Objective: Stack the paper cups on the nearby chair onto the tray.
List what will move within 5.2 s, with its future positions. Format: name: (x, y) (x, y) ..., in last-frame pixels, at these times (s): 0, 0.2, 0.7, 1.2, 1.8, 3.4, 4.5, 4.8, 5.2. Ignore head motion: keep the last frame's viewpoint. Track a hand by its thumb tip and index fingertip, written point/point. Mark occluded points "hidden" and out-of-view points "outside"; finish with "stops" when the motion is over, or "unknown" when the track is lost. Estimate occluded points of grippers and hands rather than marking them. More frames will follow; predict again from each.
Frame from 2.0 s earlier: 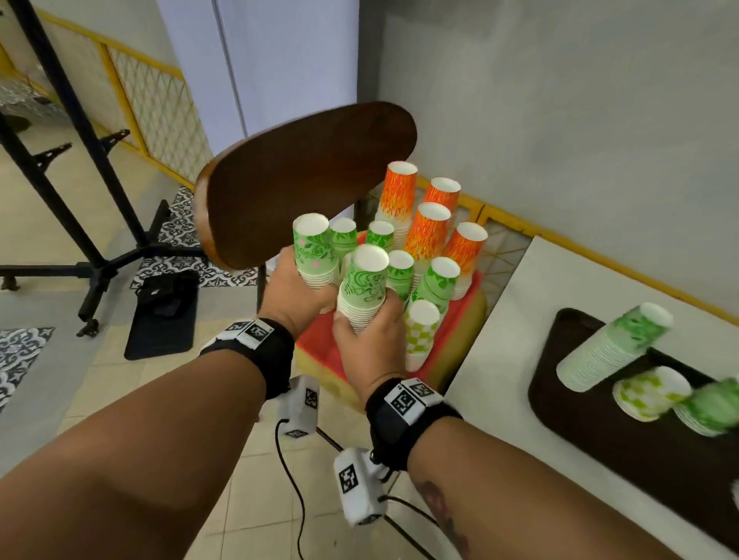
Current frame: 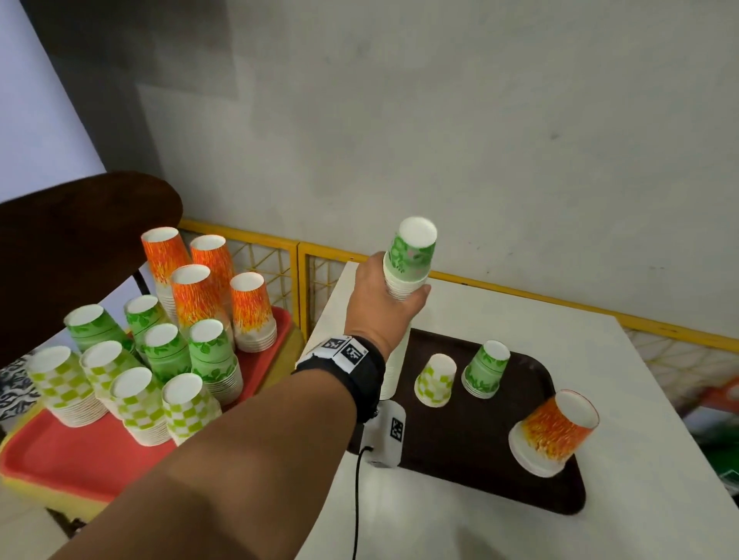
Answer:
lime checkered cup stack: (191, 406) (191, 406) (191, 406) (191, 406) (191, 406) hidden (190, 414) (199, 400) (295, 393)
lime checkered cup stack: (142, 405) (142, 405) (142, 405) (142, 405) (142, 405) (142, 405) (131, 419) (120, 409) (187, 396)

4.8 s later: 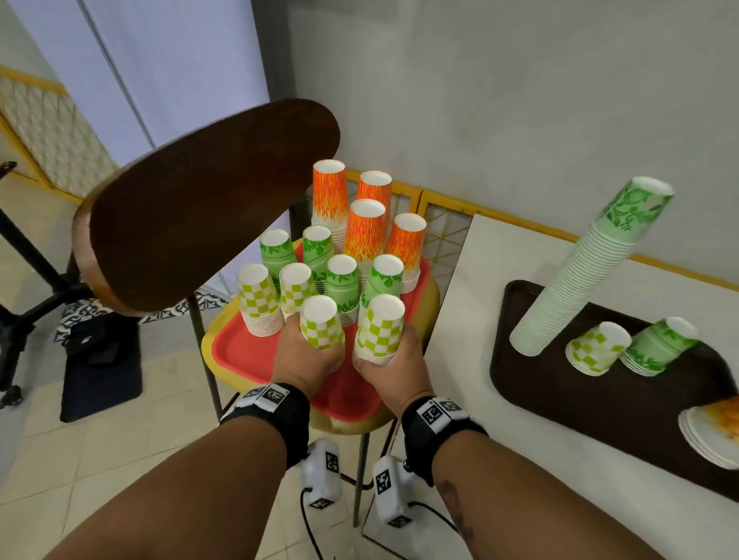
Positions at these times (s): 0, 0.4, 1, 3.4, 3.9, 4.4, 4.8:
lime checkered cup stack: (380, 329) (498, 337) (635, 308) hidden hidden hidden hidden
lime checkered cup stack: (321, 326) (384, 323) (556, 348) hidden hidden hidden hidden
lime checkered cup stack: (297, 289) (297, 289) (297, 289) (297, 289) (308, 304) (319, 320) (328, 333)
left hand: (342, 343)/(320, 321) (416, 345)/(390, 311) (600, 370)/(573, 336) unknown
right hand: (354, 356)/(388, 323) (467, 372)/(499, 331) (604, 330)/(637, 309) unknown

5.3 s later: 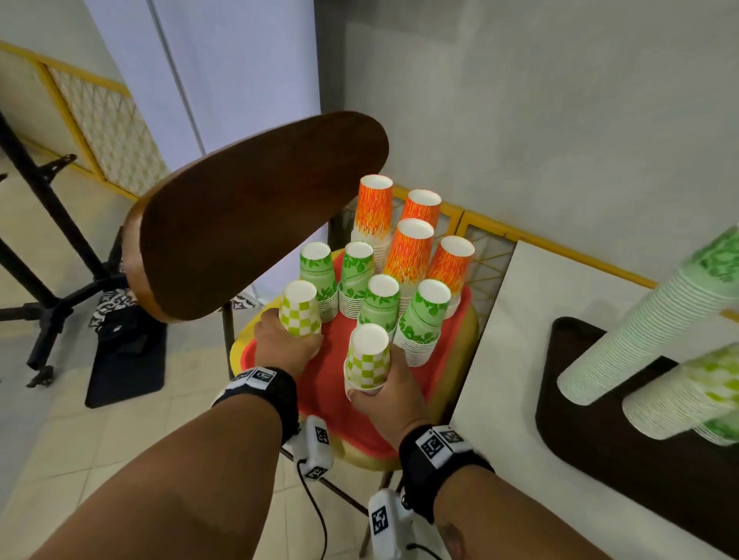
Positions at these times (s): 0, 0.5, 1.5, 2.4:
lime checkered cup stack: (367, 359) (447, 344) outside hidden
lime checkered cup stack: (300, 311) (389, 310) outside hidden
left hand: (321, 334)/(286, 318) (425, 328)/(396, 320) outside unknown
right hand: (347, 393)/(371, 352) (422, 380)/(450, 337) (736, 370)/outside unknown

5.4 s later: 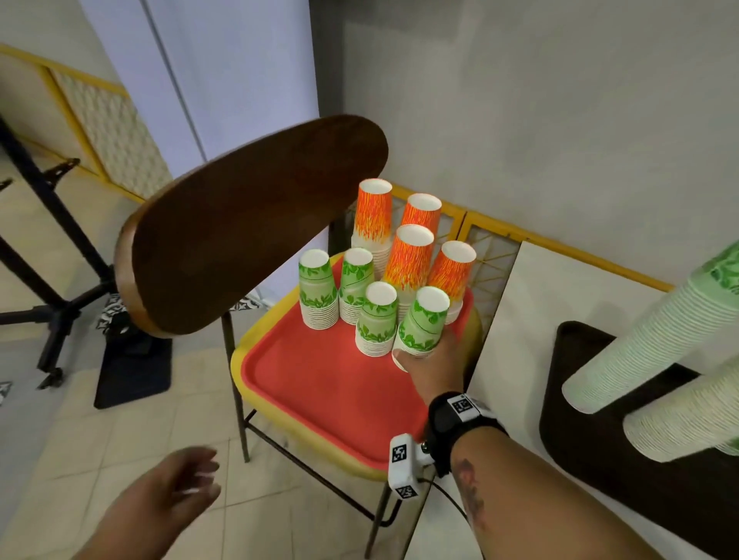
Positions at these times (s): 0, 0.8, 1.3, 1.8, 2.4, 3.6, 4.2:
green leaf cup stack: (421, 327) (428, 330) (461, 341) (637, 398) outside hidden hidden
green leaf cup stack: (376, 319) (380, 315) (391, 330) (540, 359) outside hidden hidden
left hand: (220, 486)/(218, 452) (401, 336)/(375, 312) (410, 353)/(391, 327) (556, 399)/(562, 368) outside unknown
right hand: (390, 350)/(416, 328) (393, 353)/(418, 332) (424, 369)/(457, 343) (565, 420)/(607, 385) outside unknown

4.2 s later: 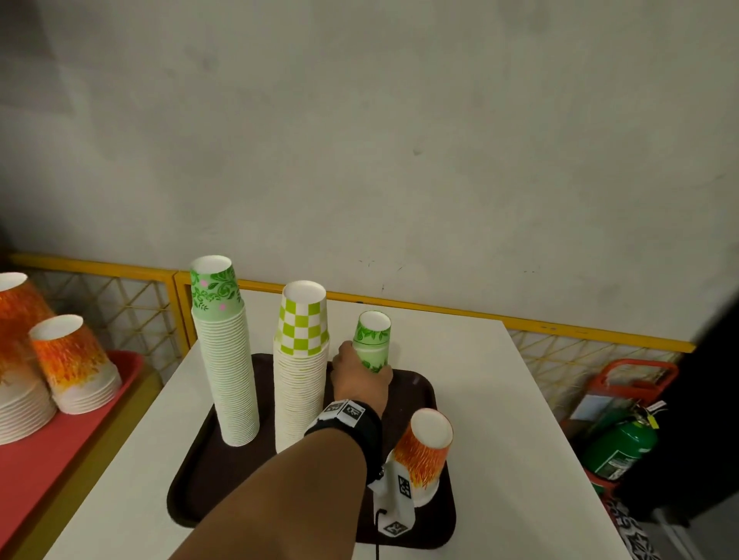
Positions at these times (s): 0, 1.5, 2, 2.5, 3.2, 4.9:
green leaf cup stack: outside outside hidden hidden outside (397, 275)
green leaf cup stack: outside outside outside outside outside (206, 441)

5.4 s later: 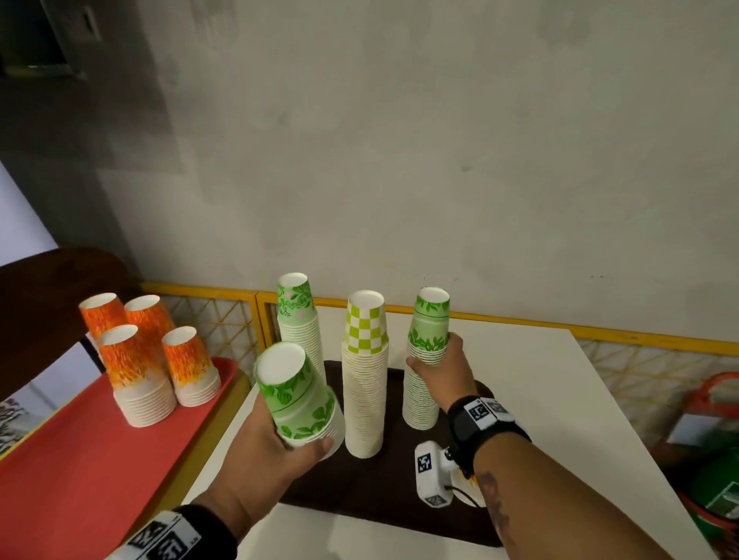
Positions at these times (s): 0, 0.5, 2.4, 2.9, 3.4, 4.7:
green leaf cup stack: (298, 398) hidden hidden hidden hidden (364, 290)
short orange flame cup stack: (191, 365) (191, 365) (191, 365) (191, 365) hidden (172, 390)
tall orange flame cup stack: (135, 374) (135, 374) (135, 374) (135, 374) (135, 374) (113, 361)

